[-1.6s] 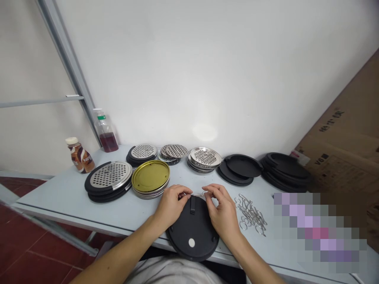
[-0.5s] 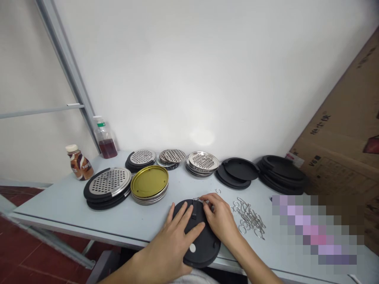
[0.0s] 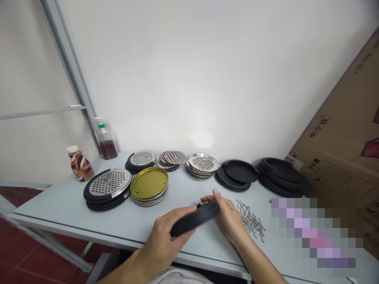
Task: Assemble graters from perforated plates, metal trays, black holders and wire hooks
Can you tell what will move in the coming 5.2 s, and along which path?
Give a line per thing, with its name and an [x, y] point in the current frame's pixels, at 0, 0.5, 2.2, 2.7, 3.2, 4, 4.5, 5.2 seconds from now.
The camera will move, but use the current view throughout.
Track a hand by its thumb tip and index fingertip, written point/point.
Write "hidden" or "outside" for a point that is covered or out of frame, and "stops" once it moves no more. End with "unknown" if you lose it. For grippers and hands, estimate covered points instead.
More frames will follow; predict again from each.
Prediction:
assembled round grater with black holder: [195, 219] [192, 216] [121, 161] [115, 170] [110, 178] stops
gold metal tray: [149, 183] [149, 183] [149, 183] [149, 183] [149, 183] [150, 181] [151, 176] [196, 209]
left hand: [190, 228]/[195, 209] [183, 207]/[182, 192] [111, 155]/[116, 153] unknown

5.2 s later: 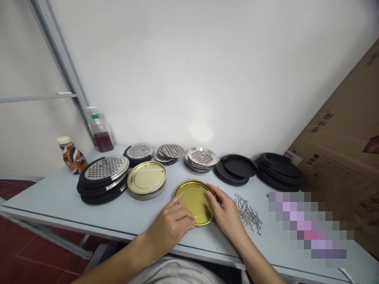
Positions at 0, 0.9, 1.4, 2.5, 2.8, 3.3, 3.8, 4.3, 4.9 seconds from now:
small perforated metal plate: [172, 151] [172, 151] [172, 151] [174, 149] [173, 149] [192, 187] [194, 204] stops
left hand: [194, 223]/[197, 226] [197, 234]/[193, 217] [198, 237]/[192, 218] [174, 151]/[173, 147] [173, 150]/[171, 146] [189, 199]/[188, 185] [188, 222]/[192, 192] [185, 220]/[192, 194] [188, 221]/[194, 210]
right hand: [208, 192]/[205, 186] [210, 204]/[200, 194] [210, 205]/[200, 194] [194, 235]/[200, 186] [195, 236]/[201, 185] [196, 232]/[209, 180] [196, 233]/[206, 182] [197, 231]/[203, 183] [196, 232]/[201, 185]

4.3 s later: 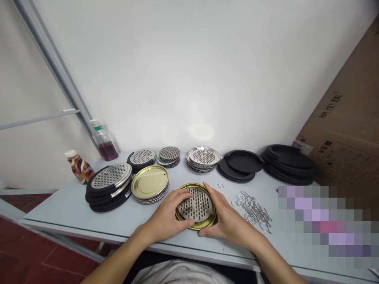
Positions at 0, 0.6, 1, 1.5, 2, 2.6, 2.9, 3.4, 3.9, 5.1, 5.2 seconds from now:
large perforated silver plate: [203, 155] [203, 155] [203, 155] [203, 155] [203, 155] [203, 155] [203, 155] [203, 155] [203, 155] [204, 145] [206, 138]
left hand: [190, 221]/[194, 195] [192, 222]/[198, 211] [193, 239]/[198, 207] [194, 239]/[198, 208] [188, 234]/[190, 203] [185, 231]/[184, 195] [186, 237]/[186, 194] [186, 236]/[185, 194] [186, 236]/[185, 200] [185, 235]/[185, 200] [186, 235]/[184, 194]
right hand: [202, 232]/[205, 183] [202, 233]/[203, 184] [200, 240]/[196, 197] [200, 241]/[197, 195] [198, 241]/[195, 193] [211, 198]/[203, 194] [212, 199]/[202, 194] [212, 199]/[203, 197] [213, 202]/[201, 193] [210, 152]/[207, 152] [215, 151]/[212, 150]

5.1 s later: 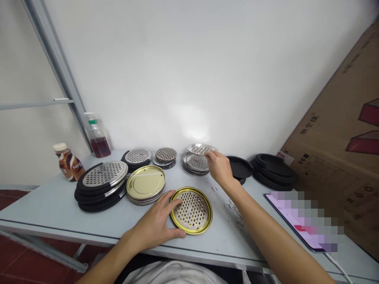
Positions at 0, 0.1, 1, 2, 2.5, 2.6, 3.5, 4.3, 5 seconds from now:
large perforated silver plate: [202, 149] [206, 143] [200, 206] [192, 210] stops
left hand: [181, 237]/[182, 202] [181, 236]/[181, 196] [183, 237]/[178, 189] [184, 239]/[181, 195] [184, 236]/[185, 198] unknown
right hand: [208, 156]/[205, 156] [214, 156]/[211, 155] [219, 197]/[213, 194] [203, 237]/[202, 198] [198, 236]/[198, 199] unknown

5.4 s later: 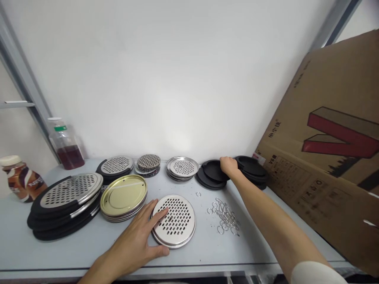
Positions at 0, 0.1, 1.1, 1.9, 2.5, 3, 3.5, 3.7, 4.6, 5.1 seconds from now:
large perforated silver plate: [173, 219] [174, 219] [173, 219] [175, 217] [175, 219] [176, 220] [176, 219] [176, 220] [176, 220] [179, 205]
black round plastic holder: [217, 169] [217, 169] [211, 206] [195, 214] [189, 218] [185, 218] [184, 218] [181, 220] [181, 221] [184, 211]
left hand: [162, 249]/[167, 210] [162, 249]/[167, 210] [164, 248]/[165, 208] [164, 244]/[166, 207] [165, 248]/[166, 208] [166, 247]/[164, 203] [160, 243]/[164, 203] [162, 242]/[164, 201] [159, 245]/[165, 202] [158, 230]/[154, 195]

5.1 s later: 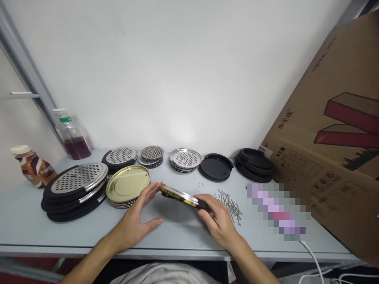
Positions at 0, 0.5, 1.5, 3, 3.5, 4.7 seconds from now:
black round plastic holder: [185, 200] [180, 203] [178, 210] stops
left hand: [160, 217]/[157, 184] [160, 228]/[166, 193] [161, 236]/[168, 195] [168, 242]/[170, 199] [167, 241]/[170, 200] [166, 239]/[170, 200]
right hand: [198, 209]/[194, 200] [199, 201]/[197, 187] [196, 207]/[193, 195] [195, 207]/[192, 197] [225, 190]/[219, 187] [203, 183]/[202, 184]

